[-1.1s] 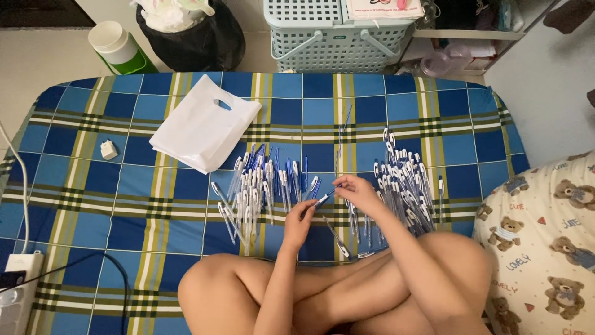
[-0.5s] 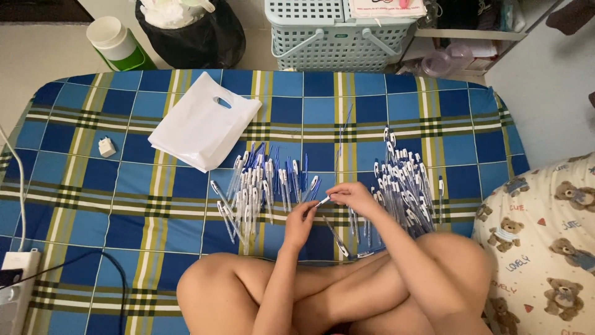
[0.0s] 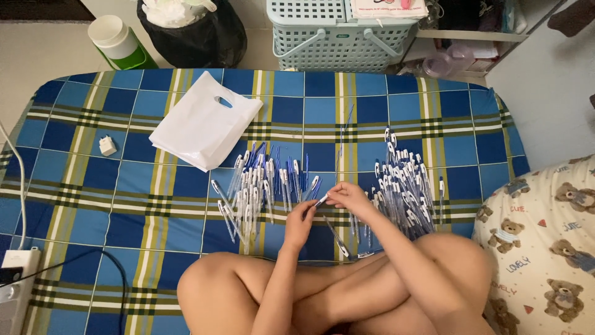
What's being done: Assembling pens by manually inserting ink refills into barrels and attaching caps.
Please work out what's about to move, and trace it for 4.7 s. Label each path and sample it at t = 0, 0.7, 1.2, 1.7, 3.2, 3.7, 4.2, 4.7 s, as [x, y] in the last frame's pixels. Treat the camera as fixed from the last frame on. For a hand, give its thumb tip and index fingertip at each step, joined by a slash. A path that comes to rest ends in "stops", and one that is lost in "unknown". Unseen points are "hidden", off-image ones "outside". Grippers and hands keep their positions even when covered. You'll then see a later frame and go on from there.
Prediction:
clear pen with white clip: [320, 202] [379, 175] hidden hidden hidden hidden hidden hidden
clear pen barrel with white clip: hidden hidden [283, 185] [281, 196] [311, 198] stops
left hand: [313, 205]/[318, 200] [288, 199]/[287, 194] [286, 203]/[282, 195] [279, 198]/[278, 193] [305, 203]/[306, 198] stops
right hand: [327, 192]/[328, 192] [376, 183]/[378, 177] [305, 186]/[303, 185] [295, 189]/[300, 193] [336, 174]/[335, 176] [320, 183]/[322, 183] [328, 203]/[327, 200] [339, 187]/[338, 181]

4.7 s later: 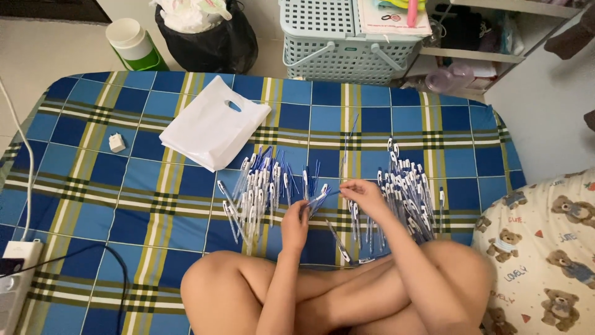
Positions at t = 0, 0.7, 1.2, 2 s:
right hand: [341, 191]/[340, 186] [340, 190]/[339, 187] [339, 193]/[337, 187] [332, 197]/[332, 197]

